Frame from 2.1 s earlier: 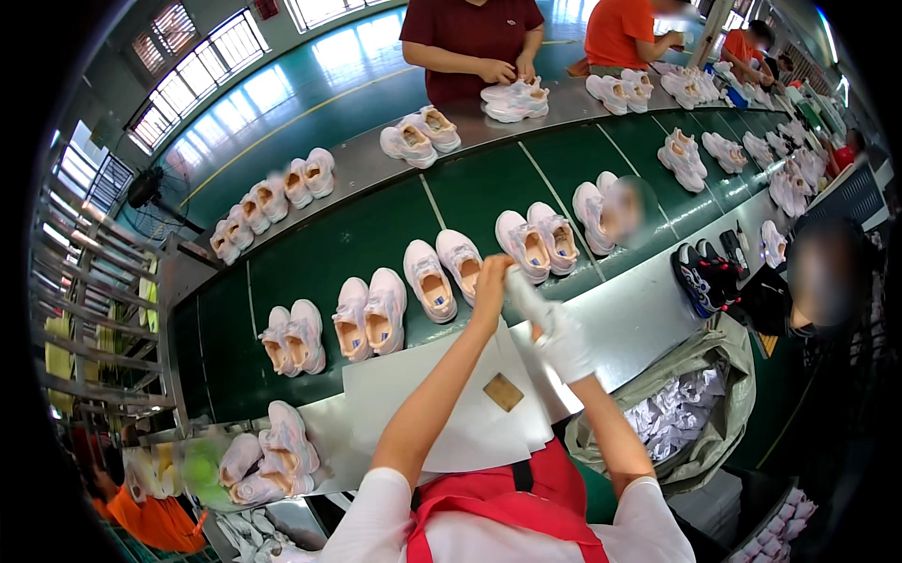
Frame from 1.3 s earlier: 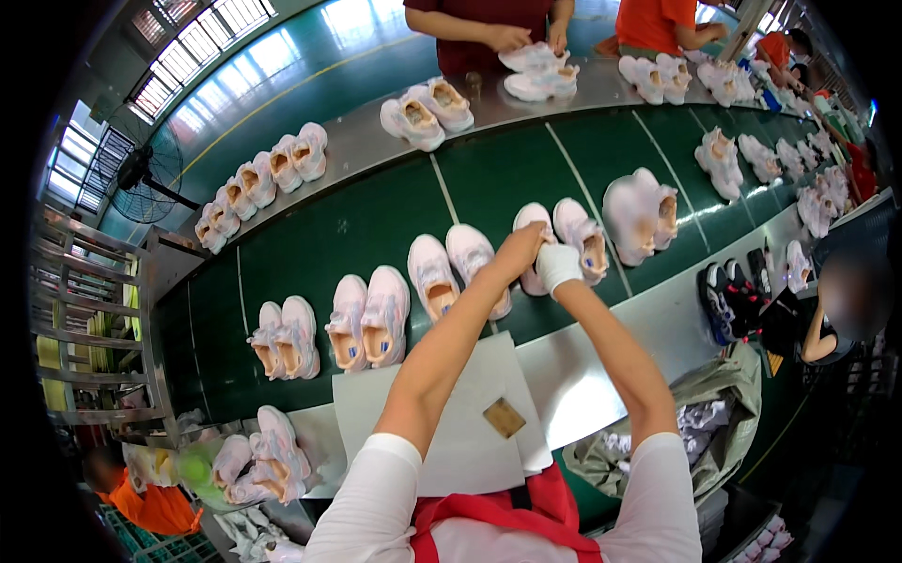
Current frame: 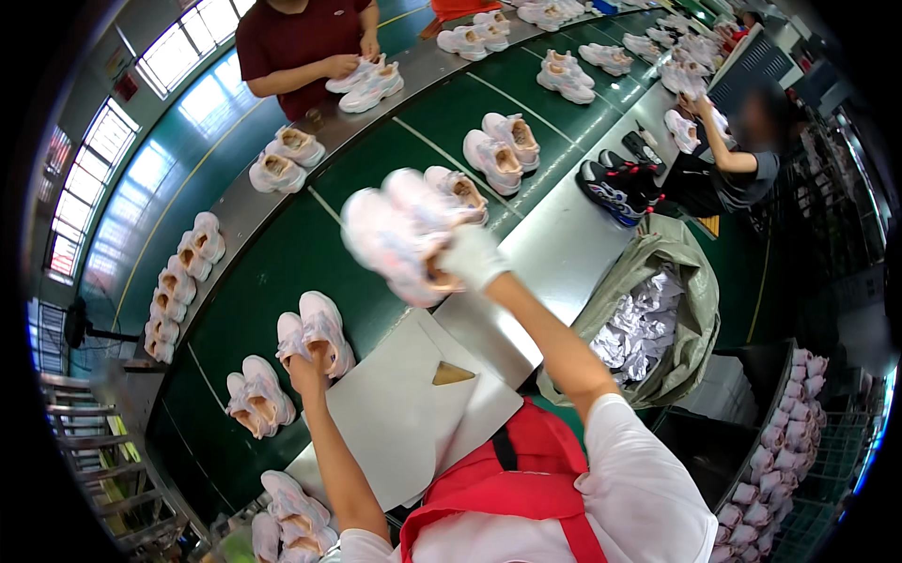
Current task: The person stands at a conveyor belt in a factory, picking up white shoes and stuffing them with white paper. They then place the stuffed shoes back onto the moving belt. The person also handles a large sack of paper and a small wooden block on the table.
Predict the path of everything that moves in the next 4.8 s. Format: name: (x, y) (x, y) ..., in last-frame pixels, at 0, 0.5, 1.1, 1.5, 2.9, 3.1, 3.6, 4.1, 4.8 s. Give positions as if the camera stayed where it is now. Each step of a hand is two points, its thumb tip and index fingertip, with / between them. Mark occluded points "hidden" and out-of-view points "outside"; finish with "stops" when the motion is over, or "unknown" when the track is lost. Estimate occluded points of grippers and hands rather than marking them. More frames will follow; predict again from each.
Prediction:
pair of white sneakers: (402, 236) (576, 220) (588, 225) stops
pair of white sneakers: (316, 338) (440, 274) (516, 284) stops
small wooden block: (451, 373) (451, 373) (452, 381) (430, 379) (445, 372) stops
left hand: (318, 345)/(298, 347) (439, 294)/(433, 280) (433, 443)/(416, 412) (445, 462)/(421, 434) (654, 296)/(657, 300) (670, 289)/(672, 293) (568, 366)/(561, 362) (561, 399)/(543, 388) (623, 344)/(616, 342)
right hand: (441, 259)/(451, 253) (586, 234)/(597, 222) (465, 382)/(462, 341) (439, 399)/(432, 363) (620, 383)/(611, 373) (646, 361)/(639, 350) (638, 428)/(636, 423) (626, 346)/(644, 336) (632, 362)/(634, 354)

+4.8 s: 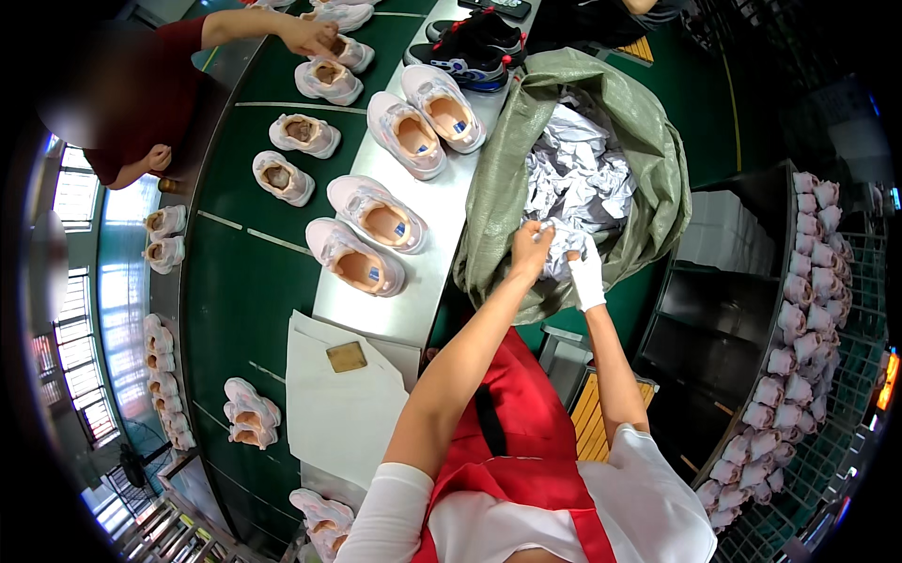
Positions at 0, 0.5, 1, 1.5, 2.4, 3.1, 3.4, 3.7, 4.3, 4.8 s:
white paper sheet: (348, 401) (348, 401) (348, 401) (345, 411) (366, 439) (360, 453) (333, 468) (315, 494) (324, 412) (344, 467)
crumpled white paper: (567, 236) (570, 202) (594, 168) (594, 168) (702, 170) (322, 346) (306, 412) (297, 444) hidden hidden
left hand: (553, 228)/(546, 227) (508, 228)/(512, 230) (404, 397)/(396, 382) (358, 382)/(346, 368) (329, 432)/(328, 432) (364, 451)/(353, 449) (297, 459)/(282, 453) (296, 467)/(260, 459) (383, 439)/(330, 414) (325, 421)/(330, 400)
right hand: (570, 247)/(570, 237) (636, 214)/(634, 208) (524, 256)/(522, 238) (357, 352)/(347, 339) (674, 182)/(713, 197) (384, 370)/(393, 362) (317, 381)/(303, 368) (345, 499)/(275, 471) (299, 432)/(296, 407) (380, 486)/(351, 486)

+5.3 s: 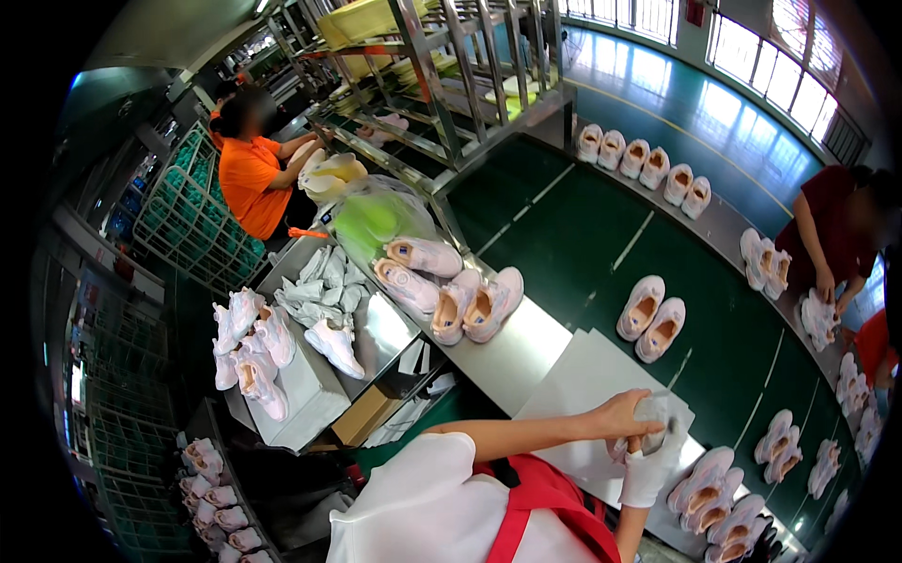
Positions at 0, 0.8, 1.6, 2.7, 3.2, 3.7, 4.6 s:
small wooden block: (649, 449) (649, 449) (649, 449) (649, 449) (633, 455) (633, 448) (641, 467)
white paper sheet: (658, 422) (645, 377) (676, 356) hidden hidden hidden hidden
white paper sheet: (592, 394) (592, 394) (592, 394) (592, 394) (592, 394) (603, 425) (616, 434)
white sneaker: (661, 329) (661, 329) (669, 343) (685, 345) (701, 369) stops
left hand: (657, 429)/(650, 393) (660, 345)/(654, 367) (676, 337)/(679, 329) (669, 354)/(684, 335) (565, 464)/(589, 456) (611, 431)/(620, 429) (645, 435)/(655, 436)
right hand: (633, 433)/(674, 416) (629, 397)/(650, 381) (669, 369)/(686, 369) (681, 367)/(699, 358) (624, 455)/(639, 454) (627, 442)/(630, 442) outside

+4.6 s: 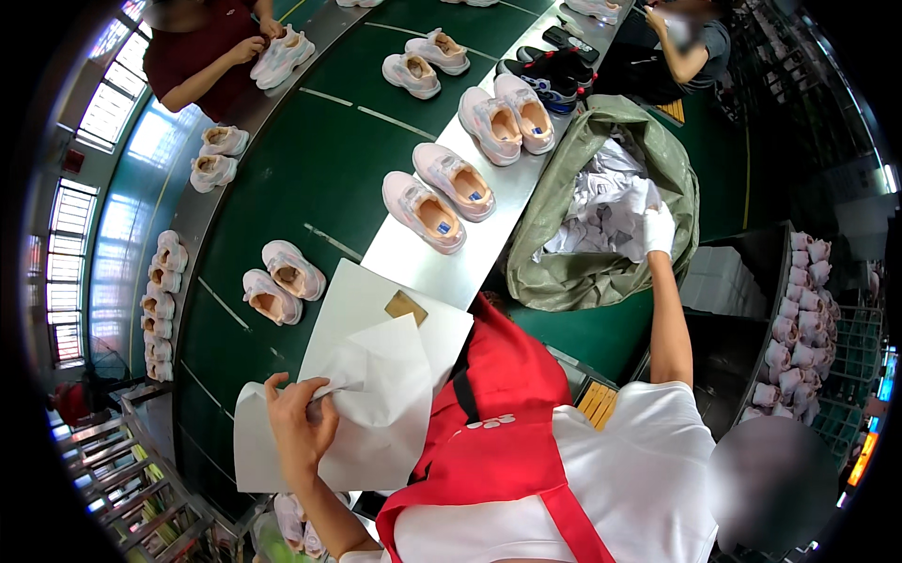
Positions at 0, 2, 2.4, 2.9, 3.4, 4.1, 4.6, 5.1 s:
white paper sheet: (345, 405) (365, 336) (334, 302) (330, 363) (285, 360) (288, 371) (299, 268) hidden
white sneaker: (272, 297) (272, 297) (272, 297) (272, 297) (272, 297) (272, 297) (299, 254) (301, 249)
left hand: (324, 398)/(324, 384) (389, 369)/(339, 344) (326, 374)/(322, 356) (292, 356)/(318, 338) (263, 354)/(262, 342) (265, 361)/(279, 356) (281, 255)/(268, 247) (314, 239)/(301, 230)
right hand: (644, 206)/(646, 203) (346, 344)/(332, 308) (370, 286)/(354, 258) (341, 380)/(309, 366) (312, 382)/(272, 355) (322, 390)/(291, 375) (319, 277)/(316, 257) (300, 252)/(287, 245)

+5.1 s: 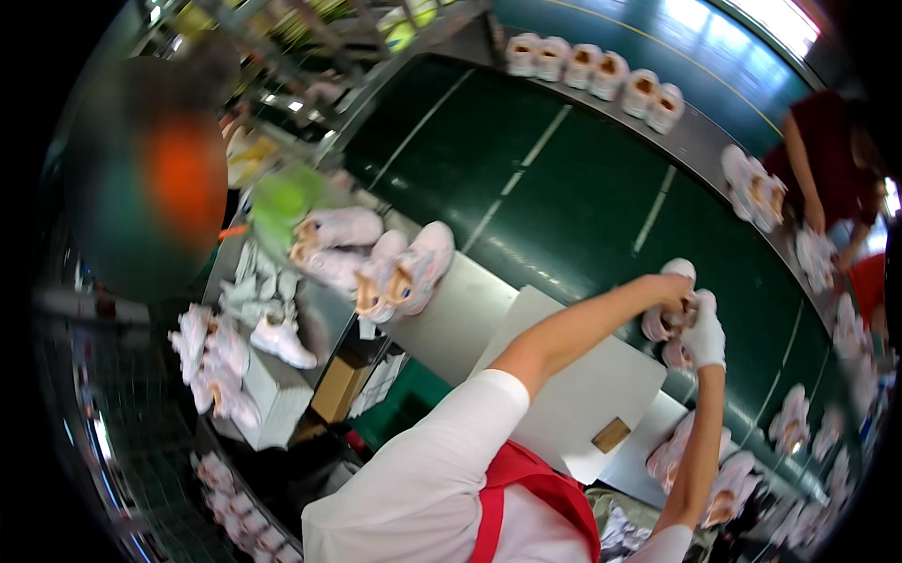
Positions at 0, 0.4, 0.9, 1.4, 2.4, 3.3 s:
left hand: (676, 315)/(683, 296) (685, 306)/(691, 291) (632, 326)/(641, 299) (433, 286)/(407, 267) (190, 323)/(176, 316) (187, 336)/(180, 328)
right hand: (681, 323)/(686, 303) (683, 305)/(686, 295) (660, 379)/(679, 360) (608, 429)/(631, 413) (585, 410)/(606, 390) (581, 411)/(598, 393)

